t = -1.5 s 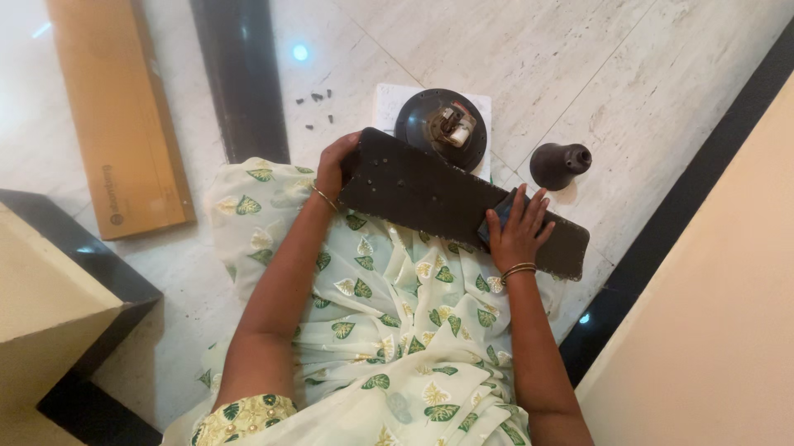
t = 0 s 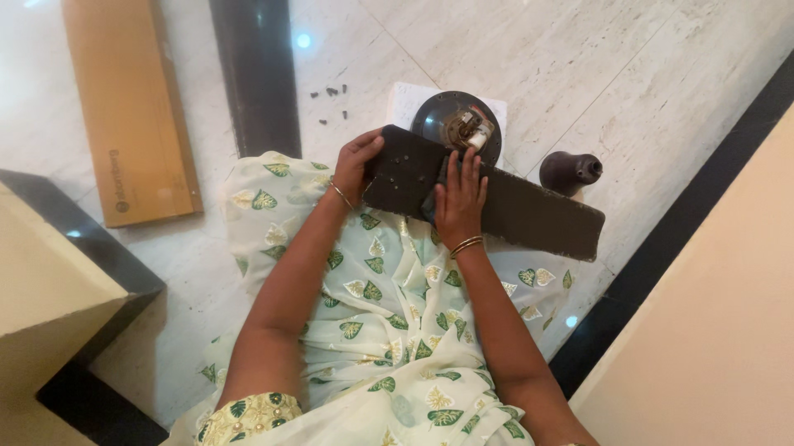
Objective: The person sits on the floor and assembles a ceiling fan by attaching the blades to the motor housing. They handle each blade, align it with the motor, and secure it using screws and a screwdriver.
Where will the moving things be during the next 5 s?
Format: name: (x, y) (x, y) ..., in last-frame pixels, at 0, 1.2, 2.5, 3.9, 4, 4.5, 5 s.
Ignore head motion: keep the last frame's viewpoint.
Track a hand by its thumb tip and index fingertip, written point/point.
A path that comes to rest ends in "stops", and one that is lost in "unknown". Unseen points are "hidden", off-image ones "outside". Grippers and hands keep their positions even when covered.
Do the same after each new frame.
dark brown fan blade: (481, 202) (527, 151) (571, 98) stops
dark blue cloth: (442, 196) (601, 268) hidden hidden hidden hidden hidden
left hand: (381, 139)/(390, 129) (317, 108)/(367, 95) (356, 119)/(386, 117) (367, 126)/(388, 125) stops
right hand: (438, 182)/(454, 150) (660, 228)/(639, 216) (540, 190)/(558, 148) (509, 172)/(564, 163) (509, 172)/(562, 164) (503, 169)/(558, 167) (505, 168)/(547, 183)

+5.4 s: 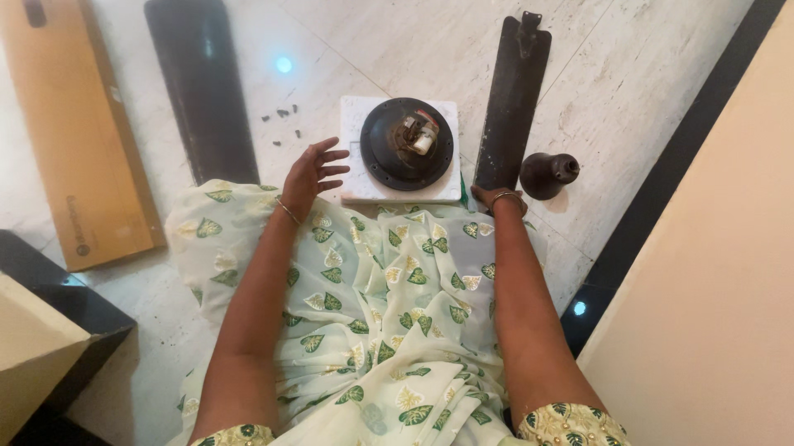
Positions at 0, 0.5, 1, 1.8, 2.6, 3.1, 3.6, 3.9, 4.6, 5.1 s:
dark brown fan blade: (512, 108) (508, 114) (501, 125) stops
dark brown fan blade with gold ornament: (205, 93) (205, 93) (205, 93) (185, 82) (185, 47) (349, 138) (447, 195) (459, 238) (426, 243) (422, 245)
dark blue cloth: hidden hidden (461, 189) (453, 189) (463, 196) (514, 257) (564, 279) (575, 303) (454, 233) (393, 258)
left hand: (313, 146)/(336, 140) (324, 147)/(339, 142) (277, 113)/(258, 98) (220, 132)/(174, 124) (220, 99)/(219, 97) (418, 197)/(411, 186) (308, 162)/(341, 159) (328, 181)/(337, 167) (324, 183)/(344, 173) (329, 183)/(348, 175)
right hand: (471, 189)/(503, 198) (481, 179)/(513, 164) (452, 188)/(469, 163) (445, 189)/(450, 170) (459, 181)/(458, 171) (561, 230)/(531, 217) (615, 250)/(605, 249) (611, 263)/(597, 261) (477, 253)/(460, 214) (409, 236)/(421, 213)

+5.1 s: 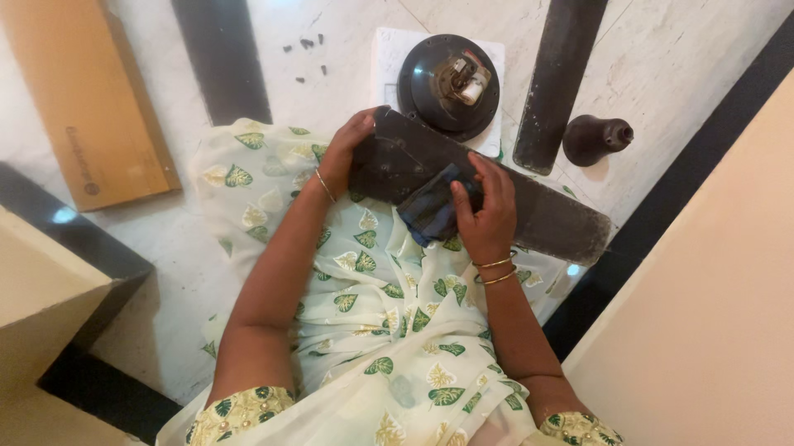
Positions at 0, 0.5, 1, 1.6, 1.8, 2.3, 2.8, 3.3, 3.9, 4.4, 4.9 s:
dark blue cloth: (437, 206) (421, 191) (374, 155) (383, 142) (400, 145) (389, 136) (436, 163) (493, 186) (588, 215) (597, 222) (579, 221)
left hand: (368, 117)/(387, 110) (360, 111)/(386, 107) (349, 102)/(388, 109) (324, 93)/(386, 101) (325, 94)/(385, 102) (342, 99)/(386, 102) (345, 104)/(388, 104) (345, 106)/(387, 106) (382, 130)/(390, 111) (378, 127)/(385, 110) (364, 119)/(382, 107)
right hand: (456, 182)/(472, 157) (409, 207)/(428, 167) (358, 165)/(380, 119) (373, 142)/(390, 100) (388, 148)/(407, 107) (373, 143)/(400, 100) (412, 162)/(440, 119) (471, 176)/(501, 141) (573, 203)/(600, 192) (589, 210)/(612, 201) (570, 211)/(598, 197)

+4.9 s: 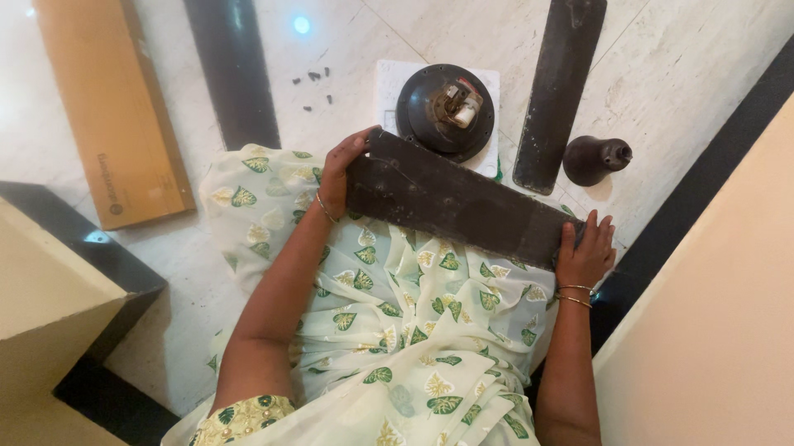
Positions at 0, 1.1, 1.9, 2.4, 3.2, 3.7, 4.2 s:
dark brown fan blade with gold ornament: (469, 208) (471, 207) (481, 203) (514, 202) (457, 205) (453, 205) (459, 211)
dark blue cloth: (576, 235) (509, 215) (501, 175) (494, 192) (480, 222) (472, 217) (396, 186)
left hand: (360, 140)/(378, 129) (354, 139)/(377, 128) (372, 149)/(383, 128) (334, 137)/(367, 111) (321, 123)/(360, 109) (307, 124)/(358, 110) (318, 123)/(369, 109)
right hand: (566, 226)/(593, 212) (490, 202)/(519, 172) (493, 154)/(516, 150) (508, 213)/(500, 205) (458, 243)/(441, 220) (452, 232)/(437, 204) (384, 198)/(407, 146)

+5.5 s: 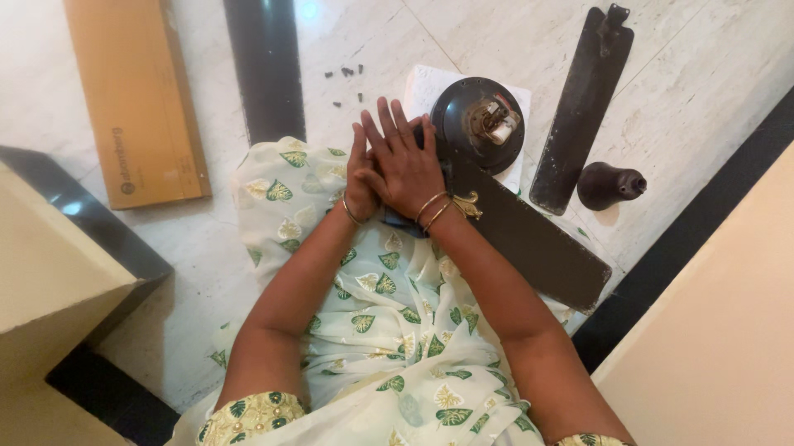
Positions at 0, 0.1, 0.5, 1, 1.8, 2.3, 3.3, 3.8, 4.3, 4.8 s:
dark brown fan blade with gold ornament: (494, 225) (495, 226) (492, 227) (492, 226) (505, 226) (507, 229) (512, 229) (506, 228) (513, 208) (605, 175)
dark blue cloth: (402, 213) (403, 211) (401, 207) (403, 169) (431, 185) (460, 206) (561, 253) (602, 267) (605, 278) (592, 297)
left hand: (354, 124)/(415, 120) (355, 124)/(419, 122) (353, 124)/(423, 121) (352, 125)/(421, 121) (402, 145)/(419, 128) (402, 150)/(417, 131) (405, 155)/(415, 136) (406, 156)/(415, 138) (397, 153)/(420, 146) (416, 161)/(438, 154)
right hand: (354, 171)/(367, 114) (357, 152)/(371, 98) (405, 198)/(416, 155) (365, 208)/(382, 156) (410, 196)/(442, 150) (441, 217)/(474, 174) (549, 253)/(586, 230) (596, 262)/(631, 253) (610, 269)/(605, 263) (609, 289)/(599, 280)

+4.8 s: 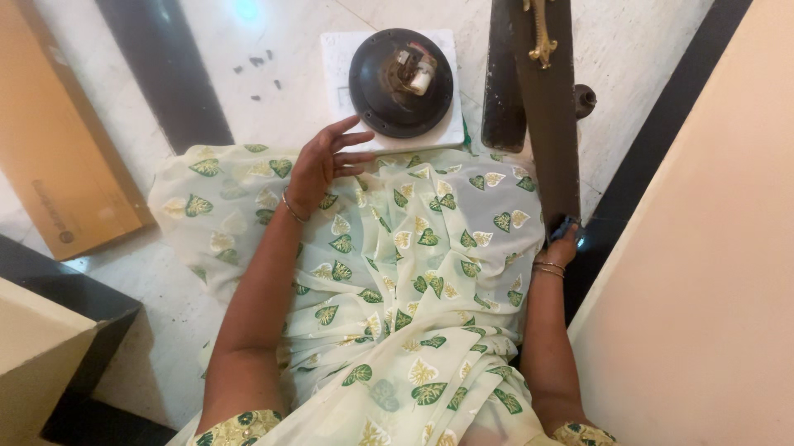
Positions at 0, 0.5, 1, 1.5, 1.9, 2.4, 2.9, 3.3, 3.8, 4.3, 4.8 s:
dark brown fan blade with gold ornament: (550, 99) (563, 107) (646, 24) (543, 2) (518, 43) (515, 27) stops
dark brown fan blade: (164, 59) (164, 59) (164, 59) (164, 59) (164, 59) (164, 59) (164, 59) (139, 37) (138, 32) (151, 17) outside
dark blue cloth: (566, 229) (569, 225) (629, 119) (535, 90) (486, 132) (480, 121) (458, 134) stops
left hand: (324, 133)/(354, 119) (332, 135)/(358, 122) (336, 141)/(360, 125) (334, 141)/(358, 125) (334, 140)/(359, 125) (337, 135)/(361, 120) (196, 67)/(180, 65) (186, 94)/(134, 102) (187, 95)/(127, 110) (171, 72)/(159, 75) (171, 60)/(168, 54)
right hand: (581, 217)/(570, 210) (573, 214)/(576, 203) (643, 94)/(649, 99) (549, 91)/(544, 66) (505, 128)/(494, 101) (485, 135)/(485, 109) (453, 133)/(465, 122) (450, 131)/(467, 117) (456, 127)/(465, 118) (455, 128)/(469, 119) (467, 119)/(465, 120)

